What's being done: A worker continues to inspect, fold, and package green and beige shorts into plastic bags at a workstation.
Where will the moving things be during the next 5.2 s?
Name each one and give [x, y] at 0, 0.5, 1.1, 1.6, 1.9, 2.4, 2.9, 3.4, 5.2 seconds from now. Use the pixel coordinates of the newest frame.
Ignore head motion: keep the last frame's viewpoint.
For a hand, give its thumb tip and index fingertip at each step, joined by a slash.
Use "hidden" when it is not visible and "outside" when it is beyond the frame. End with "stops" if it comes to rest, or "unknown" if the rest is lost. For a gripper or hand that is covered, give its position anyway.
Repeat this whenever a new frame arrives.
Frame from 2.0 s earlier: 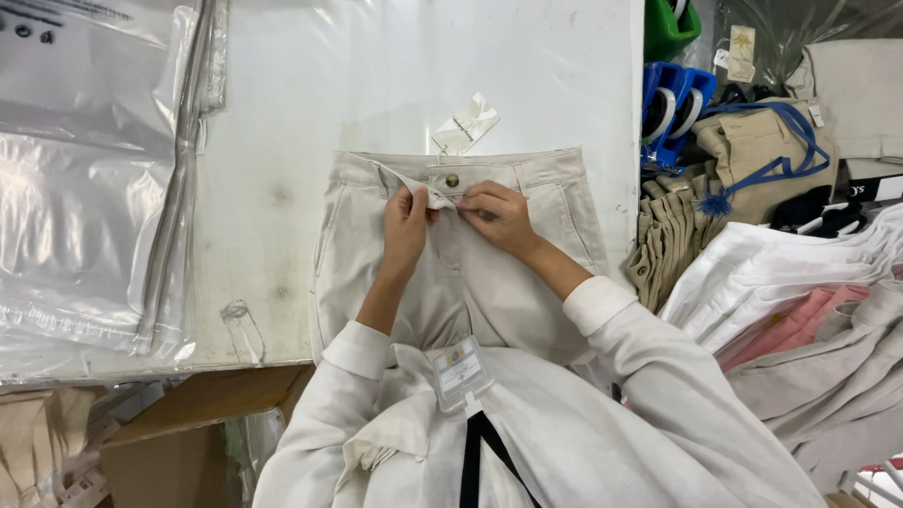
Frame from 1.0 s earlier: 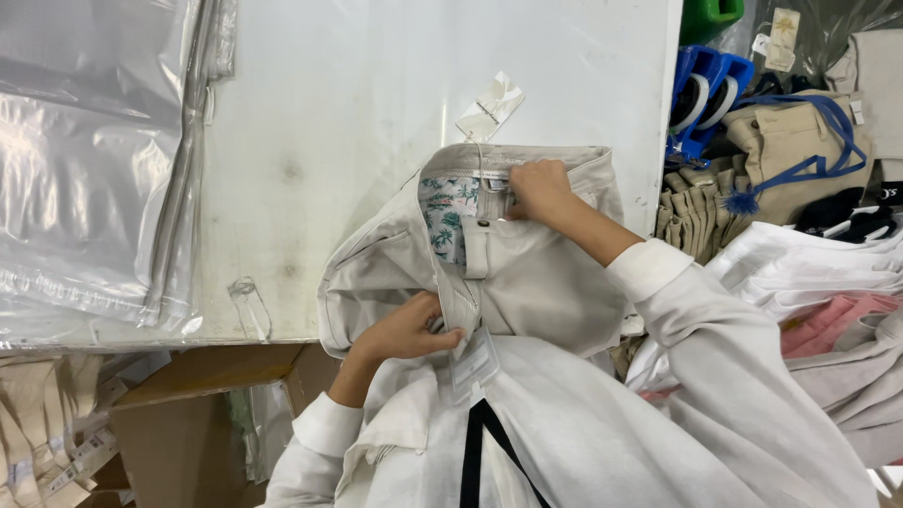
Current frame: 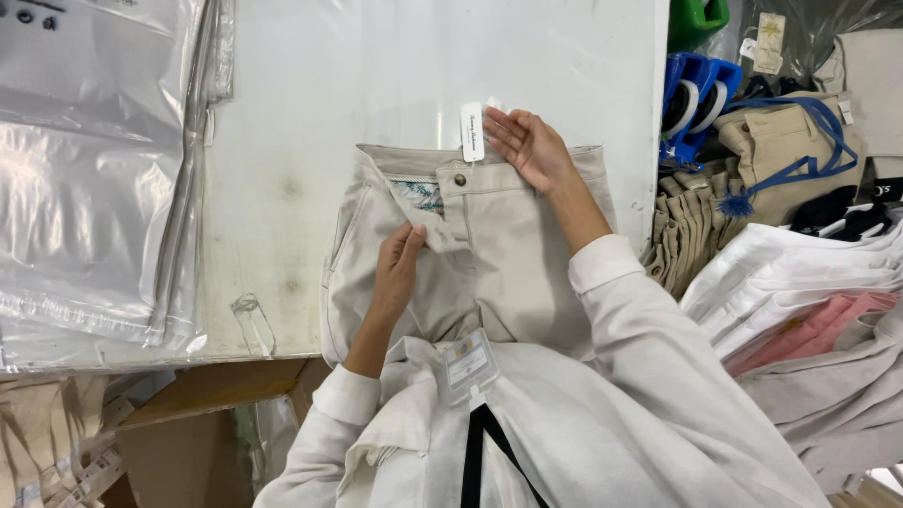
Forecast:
light beige shorts with floral lining: [473, 257] [494, 267] outside [362, 471] [350, 494] outside outside outside [438, 310]
left hand: [421, 232]/[436, 242] [380, 162]/[365, 187] outside [200, 445]/[199, 442] outside outside outside outside [215, 206]/[256, 207]
right hand: [520, 127]/[517, 130] [628, 195]/[638, 185] outside [506, 431]/[512, 443] outside outside outside outside [635, 448]/[612, 433]

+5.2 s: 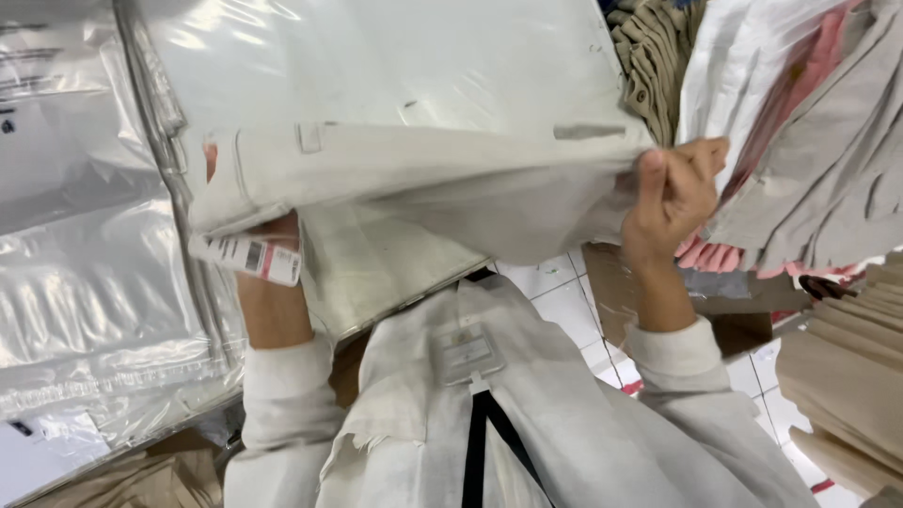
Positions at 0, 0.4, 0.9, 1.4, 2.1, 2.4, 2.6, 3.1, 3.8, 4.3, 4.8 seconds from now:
light beige shorts with floral lining: [437, 176] [431, 101] [402, 108] [387, 123] [394, 126] [377, 121] [373, 120] [370, 126] [410, 98] [416, 94] [416, 94]
clear plastic bag: [78, 205] [78, 205] [78, 205] [78, 205] [78, 205] [78, 205] [78, 205] [78, 205] [78, 205] [104, 211] [131, 184]
left hand: [203, 167]/[240, 160] [221, 55]/[225, 57] [409, 230]/[404, 220] [360, 238]/[353, 228] [344, 225]/[344, 232] [337, 253]/[344, 266] [366, 254]/[376, 265] [367, 266]/[369, 270] [357, 275]/[343, 269] [192, 382]/[163, 373] [49, 366]/outside
right hand: [659, 171]/[641, 192] [490, 271]/[487, 257] [497, 78]/[515, 63] [492, 85]/[518, 93] [508, 135]/[532, 153] [454, 50]/[463, 48] outside [387, 13]/[412, 3] [343, 207]/[332, 194] [82, 352]/[94, 338] [261, 230]/[238, 236]

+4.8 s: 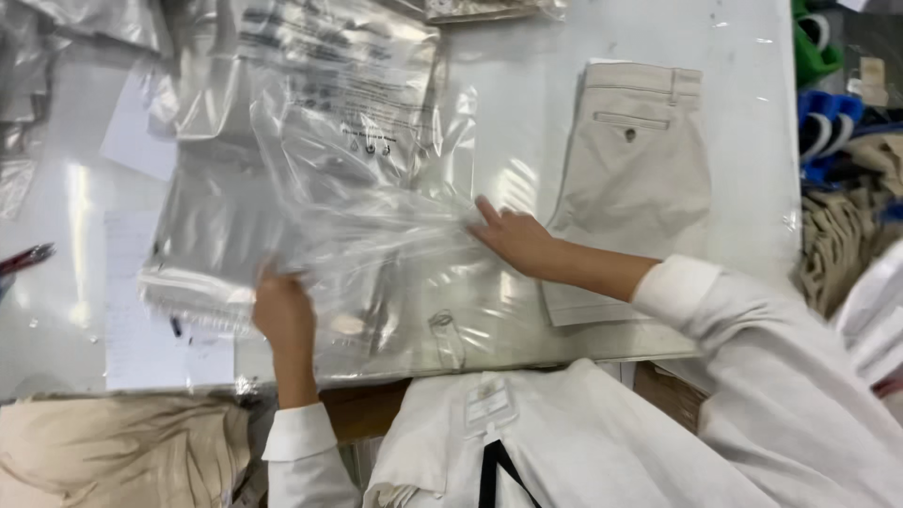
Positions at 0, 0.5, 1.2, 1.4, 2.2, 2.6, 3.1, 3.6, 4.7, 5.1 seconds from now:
light beige shorts with floral lining: [628, 190] [628, 190] [631, 227] [625, 233] [607, 215] [608, 240] [640, 140] [636, 131] [662, 213] [657, 212]
clear plastic bag: [353, 162] [686, 18] outside [706, 0] [640, 15] [688, 86] [669, 79] [655, 109] [694, 207] [678, 208]
left hand: [284, 293]/[260, 274] [563, 108]/[611, 26] outside outside [562, 131]/[577, 85] [567, 198]/[587, 166] [575, 224]/[595, 185] [584, 274]/[588, 241] [614, 327]/[602, 320] [607, 309]/[585, 310]
right hand: [504, 259]/[479, 254] [747, 75]/[754, 46] [642, 117]/[636, 99] [638, 127]/[642, 118] [610, 65]/[625, 58] [645, 158]/[674, 133] [675, 90]/[694, 71] [713, 126]/[783, 101] [605, 284]/[602, 273] [584, 257]/[588, 243]

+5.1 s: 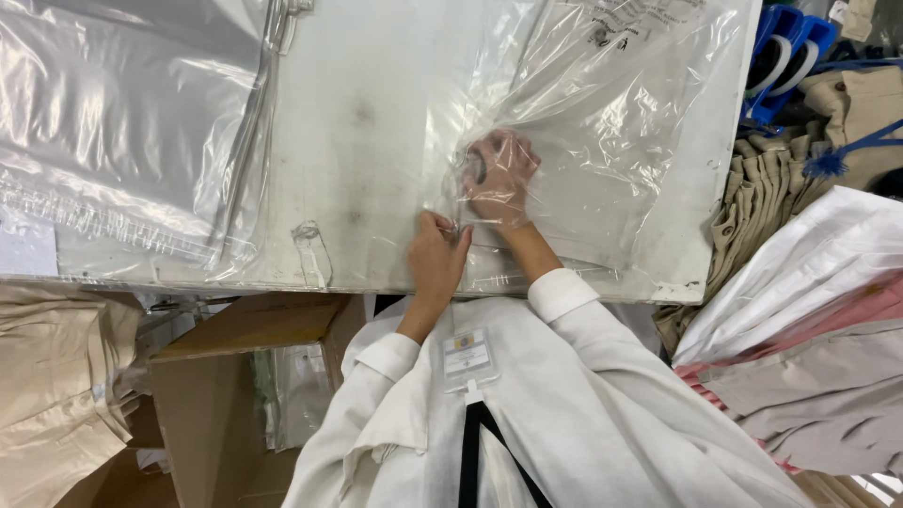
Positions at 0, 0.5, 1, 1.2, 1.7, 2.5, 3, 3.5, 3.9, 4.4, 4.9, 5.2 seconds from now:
light beige shorts with floral lining: [586, 141] [585, 142] [570, 154] [584, 132] [565, 130] [574, 130] [563, 169] stops
clear plastic bag: [578, 127] [580, 127] [587, 137] [607, 131] [614, 136] [623, 143] [612, 168] [597, 191] [584, 210] [592, 210] [613, 186] [594, 171]
left hand: [474, 238]/[448, 236] [466, 244]/[450, 235] [460, 272]/[448, 241] [463, 246]/[476, 219] [469, 262]/[484, 237] [473, 246]/[489, 228] [512, 244]/[508, 205] [448, 284]/[452, 290] [439, 284]/[447, 299] [430, 261]/[433, 239] [475, 273]/[480, 270] [461, 214]/[445, 218]
right hand: [470, 178]/[475, 161] [463, 160]/[478, 151] [509, 257]/[532, 218] [521, 211]/[550, 173] [648, 164]/[688, 164] [616, 154]/[676, 127] [640, 275]/[664, 253] [445, 317]/[453, 307] [434, 311]/[443, 304] outside/[704, 507] [650, 315]/[640, 311] [678, 277]/[686, 294]

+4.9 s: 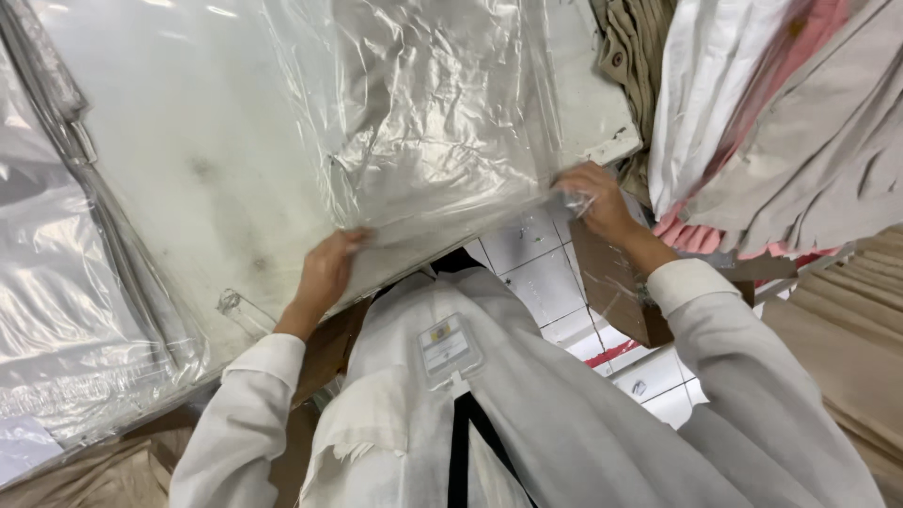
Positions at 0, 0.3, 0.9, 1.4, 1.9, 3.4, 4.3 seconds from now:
light beige shorts with floral lining: [437, 92] [437, 92] [355, 63] [368, 127] [297, 439] hidden hidden
clear plastic bag: [435, 92] [413, 87] [323, 71] [307, 171] outside hidden hidden
light beige shorts: [818, 148] [818, 148] [818, 148] [818, 148] hidden outside [407, 140]
left hand: [364, 256]/[373, 248] [323, 207]/[310, 220] [250, 220]/[254, 202] [253, 297]/[250, 292] [352, 474]/[355, 459] [403, 252]/[423, 234] [334, 191]/[317, 149]
right hand: [562, 193]/[553, 195] [572, 138]/[587, 150] [414, 150]/[384, 128] [404, 93]/[433, 89] outside outside [392, 12]/outside

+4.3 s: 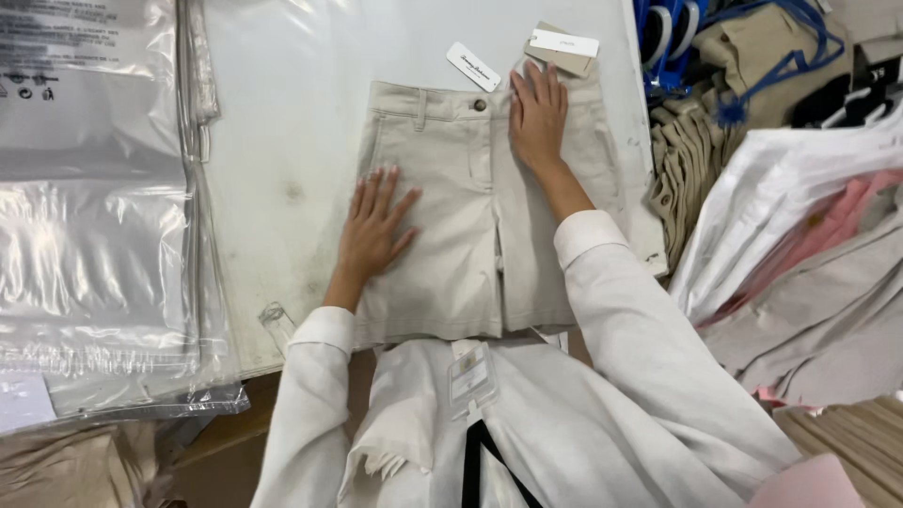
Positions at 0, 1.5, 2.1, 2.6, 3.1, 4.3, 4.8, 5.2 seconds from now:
light beige shorts: [487, 212] [452, 178] [454, 176] [462, 186] [451, 384] outside outside [331, 499]
left hand: [421, 239]/[420, 203] [423, 114]/[442, 137] [358, 86]/[349, 86] [360, 83]/[346, 113] [247, 411]/[204, 360] outside outside [323, 456]/[223, 452]
right hand: [511, 117]/[502, 87] [456, 115]/[447, 100] [468, 80]/[459, 55] [549, 97]/[566, 89] [682, 304]/[720, 255] outside outside unknown

